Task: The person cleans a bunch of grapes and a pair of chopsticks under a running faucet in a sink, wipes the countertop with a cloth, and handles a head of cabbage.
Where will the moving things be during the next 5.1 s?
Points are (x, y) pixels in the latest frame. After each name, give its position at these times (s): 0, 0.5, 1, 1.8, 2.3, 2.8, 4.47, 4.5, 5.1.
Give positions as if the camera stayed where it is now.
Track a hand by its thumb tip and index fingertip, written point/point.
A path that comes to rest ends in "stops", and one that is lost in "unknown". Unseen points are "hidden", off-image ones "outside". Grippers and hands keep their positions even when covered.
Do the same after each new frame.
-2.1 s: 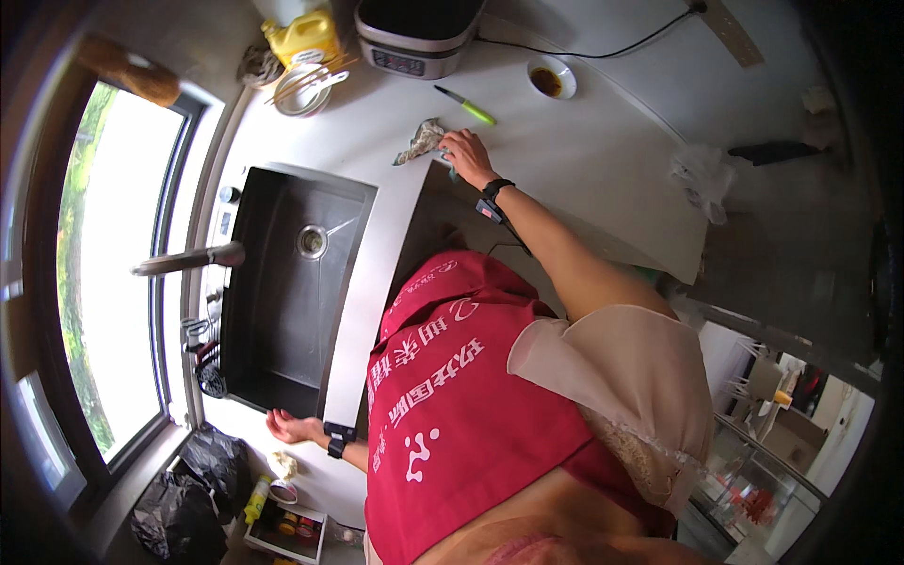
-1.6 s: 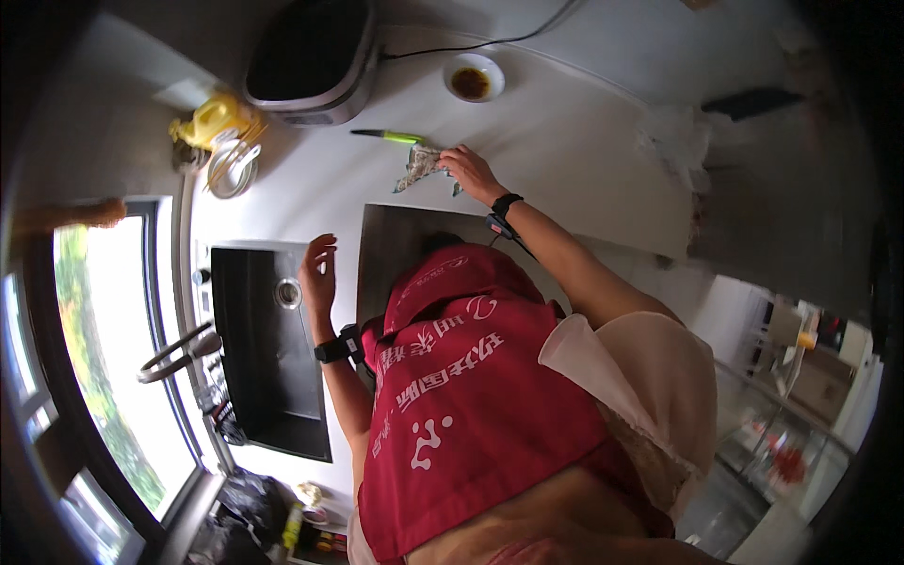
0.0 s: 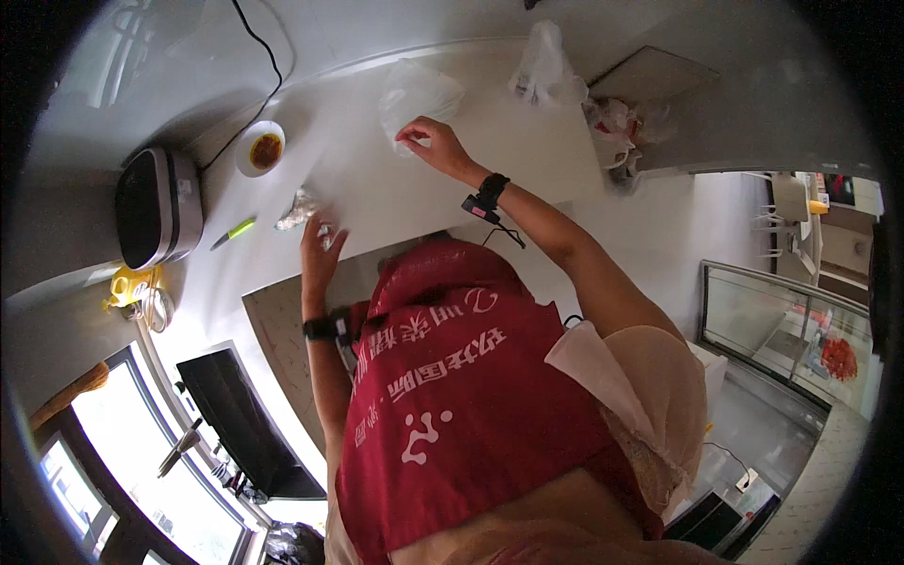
clear plastic bag of chili peppers: (420, 102) (376, 154) (384, 162) (396, 156) (334, 388) (442, 564) stops
thin white plastic fruit bag: (545, 71) (545, 71) (545, 71) (545, 71) (336, 217) (334, 504) (396, 548) (395, 549) (410, 551)
bunch of red grapes: hidden hidden hidden hidden hidden hidden (397, 529) (394, 530) outside
left hand: (353, 220)/(332, 190) (362, 130)/(360, 121) (386, 121)/(373, 116) (373, 125)/(368, 121) (282, 424)/(281, 418) (394, 548)/(388, 550) (418, 545)/(412, 549) (417, 546)/(412, 549) (426, 550)/(427, 553)
right hand: (400, 140)/(396, 136) (418, 127)/(415, 109) (404, 171)/(397, 161) (439, 173)/(427, 174) (362, 241)/(358, 213) (353, 493)/(352, 487) (395, 533)/(387, 533) (393, 534)/(386, 533) outside

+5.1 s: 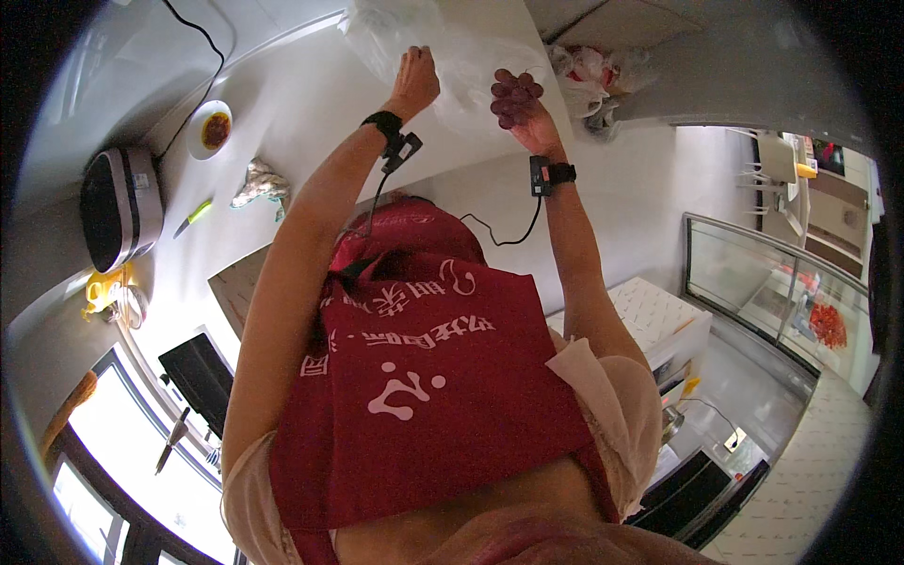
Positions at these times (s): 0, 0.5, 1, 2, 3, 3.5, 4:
thin white plastic fruit bag: (469, 82) (440, 81) stops
bunch of red grapes: (514, 97) (480, 90) (333, 139) (258, 237) (291, 237) (247, 299) (230, 232)
left hand: (427, 74)/(428, 56) (403, 77)/(405, 56) (347, 139)/(333, 108) (280, 211)/(266, 196) (272, 265)/(261, 252) (280, 365)/(270, 356) (321, 398)/(313, 389)
right hand: (527, 91)/(500, 80) (497, 79)/(470, 69) (366, 128)/(357, 110) (311, 170)/(299, 183) (281, 182)/(283, 197) (232, 258)/(239, 268) (221, 201)/(227, 209)

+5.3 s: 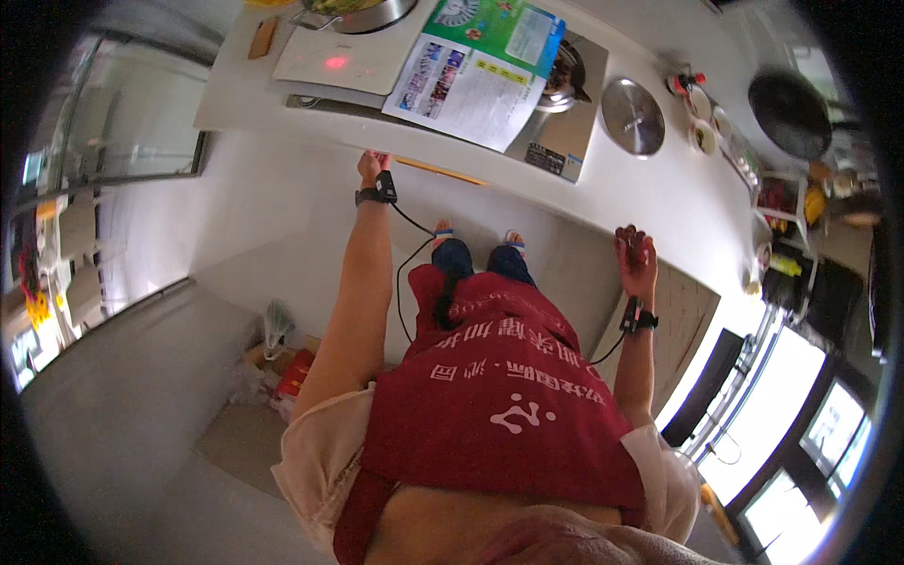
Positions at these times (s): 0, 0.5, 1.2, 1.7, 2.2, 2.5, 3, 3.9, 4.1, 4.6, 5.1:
bunch of red grapes: (633, 244) (647, 208) (665, 202) (676, 216) stops
round steel pot lid: (633, 116) (633, 116) (633, 116) (631, 120) (655, 130) (640, 83) outside (420, 1) (402, 17) stops
left hand: (365, 147)/(371, 147) (365, 158)/(369, 159) (258, 55)/(272, 54) (258, 65)/(269, 57) (279, 118)/(292, 106) (285, 147)/(299, 138) (304, 150)/(321, 143) (336, 164)/(350, 158) (343, 170)/(353, 167) (361, 162)/(370, 160) (389, 155)/(398, 152)
right hand: (649, 231)/(639, 229) (653, 215)/(647, 215) (651, 187)/(658, 196) (596, 108)/(600, 109) (642, 118)/(643, 125) (619, 63)/(627, 60) outside outside outside (564, 106)/(557, 103) (559, 129)/(551, 127)

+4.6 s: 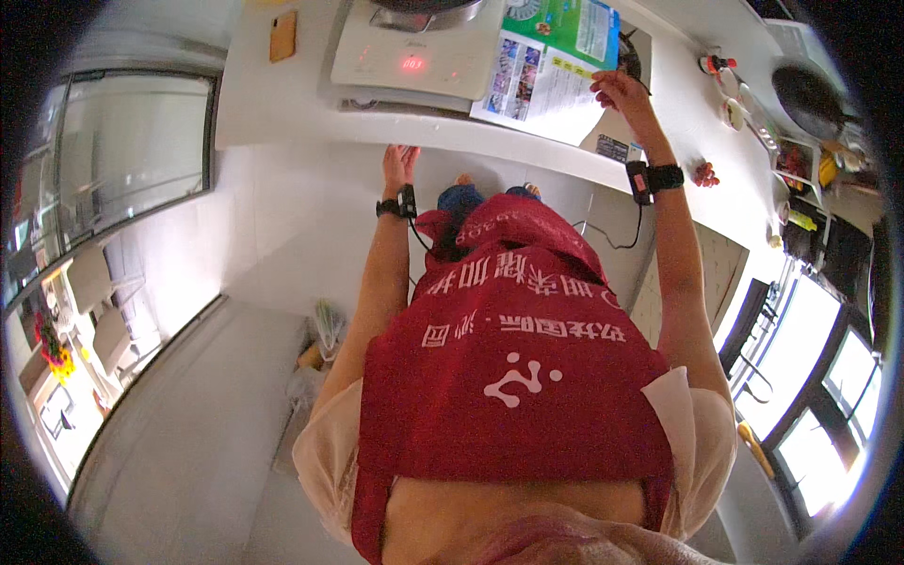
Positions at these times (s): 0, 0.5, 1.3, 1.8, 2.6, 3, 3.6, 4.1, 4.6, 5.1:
orange-fronted dish rack drawer: hidden hidden (480, 156) (466, 166) (494, 200) (500, 197) (500, 206) (492, 216) (510, 235) (495, 220)
left hand: (390, 150)/(398, 147) (417, 140)/(425, 137) (409, 139)/(414, 140) (405, 156)/(408, 156) (438, 190)/(447, 191) (453, 189)/(464, 192) (453, 196)/(463, 201) (446, 208)/(458, 213) (441, 219)/(453, 228) (416, 202)/(426, 205)
right hand: (597, 85)/(588, 82) (593, 107)/(585, 105) (611, 151)/(605, 149) (589, 185)/(583, 183) (564, 199)/(560, 198) (573, 196)/(568, 196) (585, 195)/(581, 197) (557, 191)/(560, 198) (513, 192)/(533, 196) (488, 180)/(499, 182)

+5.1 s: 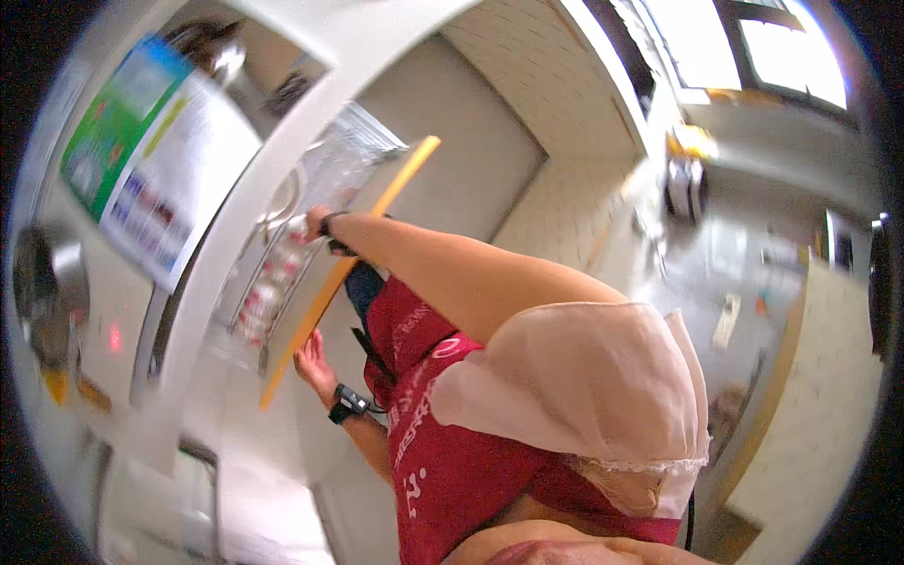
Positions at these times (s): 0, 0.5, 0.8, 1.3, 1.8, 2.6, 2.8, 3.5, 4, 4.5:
bunch of red grapes: outside outside outside outside outside outside (242, 83) (602, 17) (512, 45) (501, 43)
orange-fronted dish rack drawer: (339, 271) (290, 268) (267, 275) (277, 280) (268, 271) hidden hidden hidden hidden hidden
left hand: (295, 355)/(303, 339) (254, 353)/(260, 339) (237, 356)/(240, 343) (248, 351)/(251, 341) (232, 347)/(236, 338) (202, 121)/(180, 91) (189, 177)/(174, 156) (380, 14)/(378, 10) (421, 42)/(421, 41) (354, 4)/(355, 12)
right hand: (299, 252)/(307, 238) (276, 242)/(285, 239) (264, 241)/(271, 239) (288, 225)/(292, 223) (335, 178)/(330, 174) (405, 141)/(397, 141) (421, 157)/(414, 156) (458, 67)/(430, 67) (462, 62)/(440, 60) (453, 62)/(434, 62)

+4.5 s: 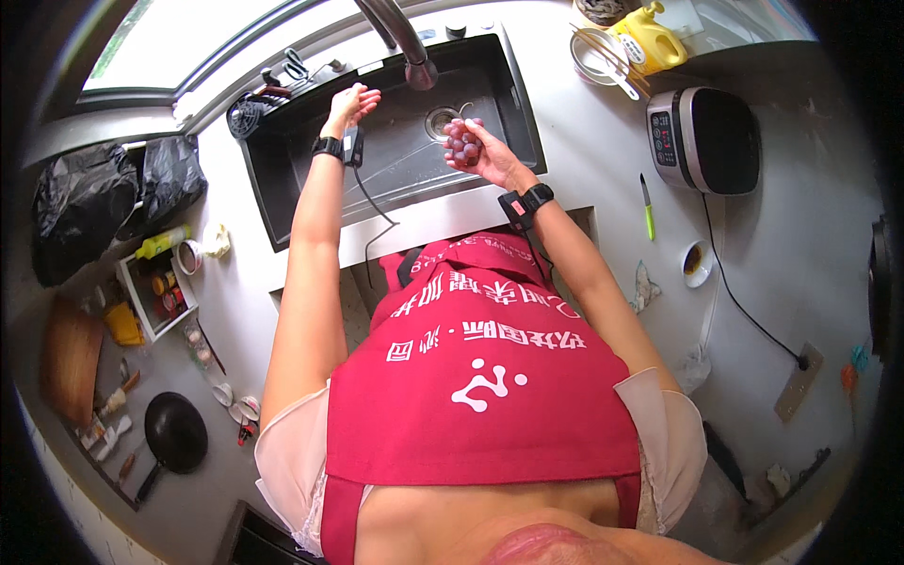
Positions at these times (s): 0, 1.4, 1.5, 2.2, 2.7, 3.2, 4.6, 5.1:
bunch of red grapes: (463, 144) (446, 126) (452, 125) (449, 126) (448, 127) (453, 128) (466, 108) (461, 113)
left hand: (361, 84)/(369, 87) (402, 87)/(408, 86) (422, 89)/(425, 85) (470, 104)/(458, 87) (488, 114)/(483, 91) (496, 110)/(500, 88) (469, 104)/(465, 94) (474, 101)/(477, 90)
right hand: (470, 123)/(453, 129) (465, 102)/(443, 113) (468, 101)/(448, 113) (470, 96)/(443, 100) (492, 88)/(463, 91) (498, 89)/(474, 86) (472, 90)/(452, 88) (475, 95)/(454, 93)

